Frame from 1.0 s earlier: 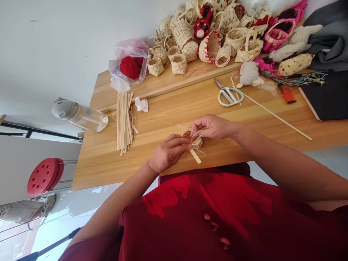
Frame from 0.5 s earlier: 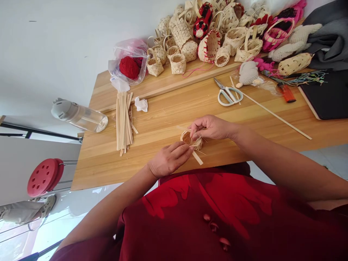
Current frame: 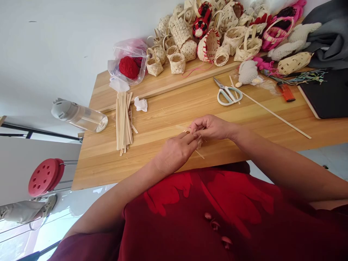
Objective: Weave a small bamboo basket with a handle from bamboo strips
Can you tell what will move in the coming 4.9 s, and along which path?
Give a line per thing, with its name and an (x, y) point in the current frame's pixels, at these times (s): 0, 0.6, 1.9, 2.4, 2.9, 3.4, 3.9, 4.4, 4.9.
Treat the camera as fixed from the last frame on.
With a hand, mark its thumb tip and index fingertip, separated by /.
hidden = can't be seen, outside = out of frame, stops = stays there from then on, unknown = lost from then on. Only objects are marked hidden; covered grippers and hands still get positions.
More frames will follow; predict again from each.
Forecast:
left hand: (194, 146)/(196, 147) (193, 146)/(193, 149) (191, 144)/(190, 146) (191, 145)/(190, 146) (192, 146)/(190, 147) (191, 145)/(192, 149) (189, 142)/(188, 145) (184, 144)/(186, 141) (186, 143)/(189, 142)
right hand: (192, 139)/(193, 138) (193, 140)/(193, 137) (197, 147)/(199, 145) (197, 144)/(198, 145) (202, 146)/(206, 147) (202, 143)/(200, 144) (204, 142)/(203, 145) (201, 145)/(200, 147) (199, 145)/(195, 146)

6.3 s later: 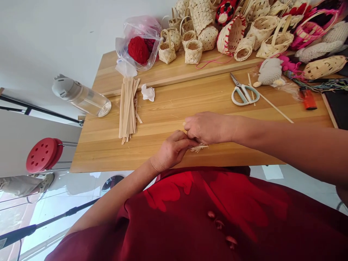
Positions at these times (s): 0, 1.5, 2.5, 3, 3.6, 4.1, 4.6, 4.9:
small unfinished woven bamboo basket: (194, 142) (196, 142) (197, 140) (201, 142) (200, 176) (198, 180) (193, 183) (192, 181)
left hand: (191, 144)/(199, 146) (188, 150)/(195, 149) (191, 145)/(194, 145) (199, 145)/(198, 141) (198, 174)/(195, 170) (192, 187)/(199, 188) (192, 193)/(191, 190) (193, 189)/(187, 183)

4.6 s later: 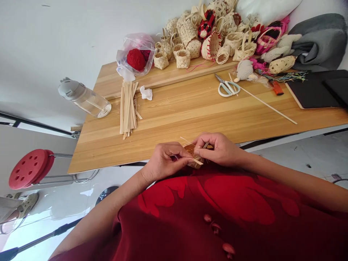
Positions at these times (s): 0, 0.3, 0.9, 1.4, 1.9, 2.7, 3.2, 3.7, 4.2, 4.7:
small unfinished woven bamboo basket: (194, 155) (193, 155) (197, 157) (198, 159) stops
right hand: (196, 151)/(200, 155) (195, 153)/(198, 156) (202, 154)/(202, 156) (205, 171)/(203, 161) (203, 157)/(205, 159) (204, 166)/(206, 165) (202, 165)/(205, 165) (202, 161)/(196, 160) (202, 163)/(207, 165) (203, 163)/(199, 164)

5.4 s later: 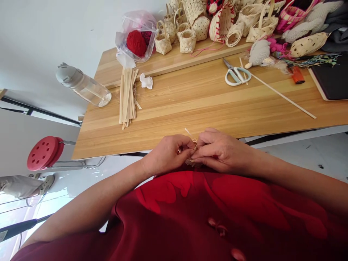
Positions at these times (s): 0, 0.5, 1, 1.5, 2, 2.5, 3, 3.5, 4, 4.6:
small unfinished woven bamboo basket: (194, 154) (196, 155) (198, 153) (197, 153) (198, 155) (199, 153) (199, 154) (199, 154) stops
left hand: (191, 151)/(194, 155) (190, 156)/(195, 157) (193, 153)/(195, 153) (196, 158)/(197, 159) (196, 157)/(202, 153) (196, 154)/(197, 154) (197, 157)/(204, 158) (197, 155)/(206, 159) (202, 158)/(200, 155) (201, 158)/(196, 157)
right hand: (197, 160)/(197, 164) (199, 159)/(196, 161) (202, 150)/(201, 153) (204, 154)/(201, 157) (206, 154)/(202, 158) (205, 150)/(204, 152) (204, 149)/(203, 149) (203, 149)/(203, 150) (205, 151)/(202, 151) (202, 153)/(203, 153)

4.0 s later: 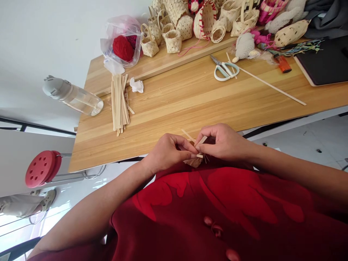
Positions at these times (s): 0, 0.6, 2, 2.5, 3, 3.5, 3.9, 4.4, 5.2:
small unfinished woven bamboo basket: (194, 154) (196, 154) (198, 152) (195, 152) (195, 152) (196, 150) (193, 146) (193, 150) (194, 152)
left hand: (197, 156)/(195, 153) (196, 157)/(191, 157) (192, 155)/(197, 156) (198, 158)/(197, 159) (198, 154)/(191, 159) (197, 152)/(195, 156) (191, 151)/(191, 154) (187, 153)/(195, 156) (189, 153)/(196, 153)
right hand: (199, 149)/(197, 150) (197, 152)/(197, 152) (199, 145)/(204, 146) (200, 144)/(197, 144) (198, 151)/(195, 141) (200, 144)/(207, 142) (200, 146)/(199, 148) (200, 152)/(199, 154) (196, 152)/(196, 153)

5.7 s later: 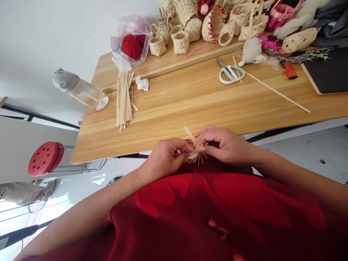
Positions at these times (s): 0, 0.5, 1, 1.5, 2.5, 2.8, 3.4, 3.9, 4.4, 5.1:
left hand: (186, 153)/(192, 155) (191, 164)/(198, 161) (197, 162)/(191, 158) (195, 157)/(195, 150) (192, 155)/(190, 156) (194, 155)/(189, 156) (191, 152)/(187, 156) (193, 153)/(186, 152) (193, 155)/(186, 156) (193, 152)/(192, 154)
right hand: (198, 150)/(198, 154) (197, 148)/(199, 153) (198, 151)/(199, 155) (197, 150)/(200, 154) (199, 163)/(198, 160) (198, 158)/(200, 156) (198, 158)/(204, 154) (199, 157)/(204, 156) (194, 147)/(191, 150) (197, 164)/(194, 148)

